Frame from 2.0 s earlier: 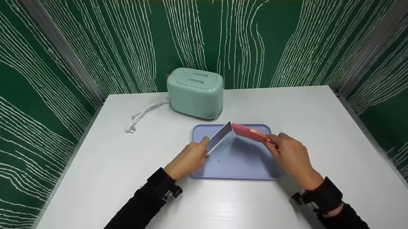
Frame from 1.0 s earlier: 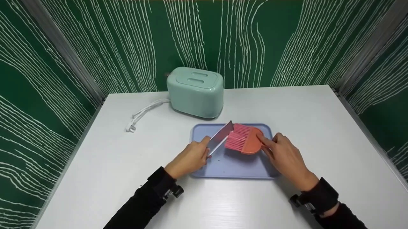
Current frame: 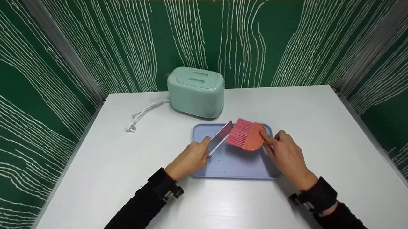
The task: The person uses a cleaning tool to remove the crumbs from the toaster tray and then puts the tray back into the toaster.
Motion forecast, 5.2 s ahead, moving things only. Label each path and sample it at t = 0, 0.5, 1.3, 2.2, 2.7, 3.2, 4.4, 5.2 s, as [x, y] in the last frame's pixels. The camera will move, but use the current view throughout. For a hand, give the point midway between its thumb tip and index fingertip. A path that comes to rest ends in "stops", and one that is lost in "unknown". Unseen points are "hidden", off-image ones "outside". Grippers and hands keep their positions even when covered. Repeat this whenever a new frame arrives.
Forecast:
pink and orange hand brush: [254, 137] [257, 139] [274, 127] [295, 129] [298, 137] [296, 139] [293, 140] [297, 134]
metal toaster crumb tray: [219, 138] [220, 138] [220, 137] [220, 136] [219, 134] [217, 131] [216, 127] [225, 118]
left hand: [218, 147] [218, 146] [219, 145] [220, 144] [219, 144] [219, 140] [220, 130] [233, 122]
right hand: [270, 137] [274, 138] [289, 138] [310, 137] [315, 144] [314, 146] [308, 143] [248, 134]

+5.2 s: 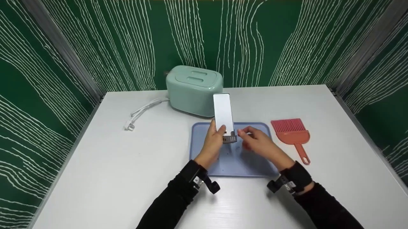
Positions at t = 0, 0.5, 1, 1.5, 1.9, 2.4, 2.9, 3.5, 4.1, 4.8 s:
metal toaster crumb tray: [224, 117] [227, 118] [230, 117] [241, 115] [244, 116] [241, 117] [237, 116] [233, 113] stops
left hand: [232, 120] [235, 121] [236, 119] [228, 106] [222, 90] [224, 85] stops
right hand: [247, 133] [239, 134] [244, 130] [256, 127] [260, 126] [256, 124] [251, 123] [250, 119] [251, 118] [252, 116]

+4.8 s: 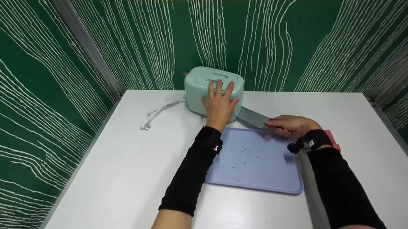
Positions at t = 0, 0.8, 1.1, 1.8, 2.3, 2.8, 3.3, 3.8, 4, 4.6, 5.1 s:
metal toaster crumb tray: [254, 119] [254, 119] [255, 118] [248, 116] [247, 117] [246, 116] [245, 116] [242, 115] stops
right hand: [274, 124] [275, 123] [277, 123] [268, 119] [264, 121] [263, 120] [259, 120] [253, 116] [252, 116] [251, 115] [249, 114]

